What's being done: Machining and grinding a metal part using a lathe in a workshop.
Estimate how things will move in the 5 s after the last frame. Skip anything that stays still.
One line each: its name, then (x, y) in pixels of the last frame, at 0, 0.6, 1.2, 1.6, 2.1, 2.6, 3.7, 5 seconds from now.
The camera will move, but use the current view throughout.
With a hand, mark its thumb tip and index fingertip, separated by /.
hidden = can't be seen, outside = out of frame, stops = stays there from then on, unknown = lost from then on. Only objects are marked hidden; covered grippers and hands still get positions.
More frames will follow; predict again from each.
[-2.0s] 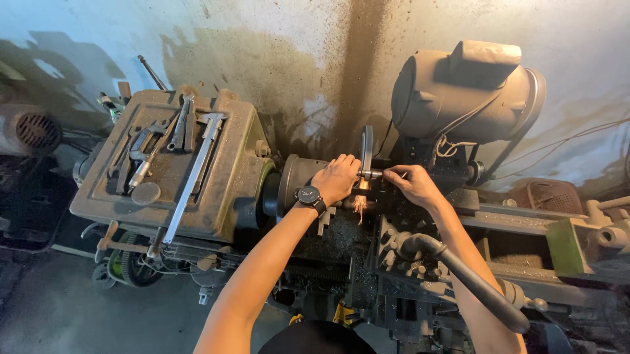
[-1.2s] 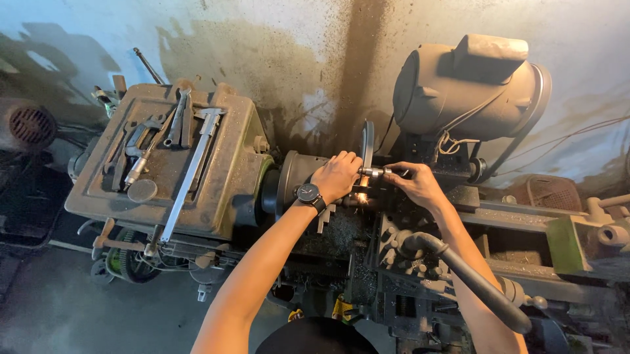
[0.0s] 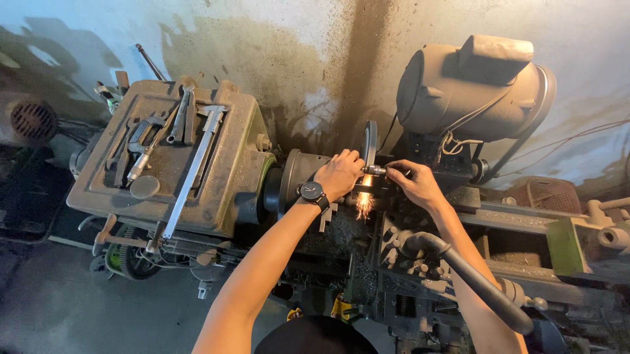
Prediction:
steel camshaft: (369, 169) (369, 170) (369, 172) (380, 172) (367, 176) (385, 183) (394, 202) (383, 198)
small round metal bearing: hidden hidden (324, 226) (234, 287) (146, 346) hidden hidden (328, 277)
left hand: (361, 173)/(358, 170) (358, 177)/(357, 168) (332, 217)/(328, 206) (223, 267)/(213, 279) (165, 316)/(158, 336) (385, 206)/(393, 182) (387, 205)/(391, 199) (329, 275)/(333, 261)
right hand: (389, 172)/(388, 166) (386, 181)/(388, 166) (393, 188)/(394, 171) (380, 188)/(385, 178) (387, 186)/(392, 171) (395, 193)/(395, 169) (415, 203)/(419, 198) (552, 282)/(548, 280)

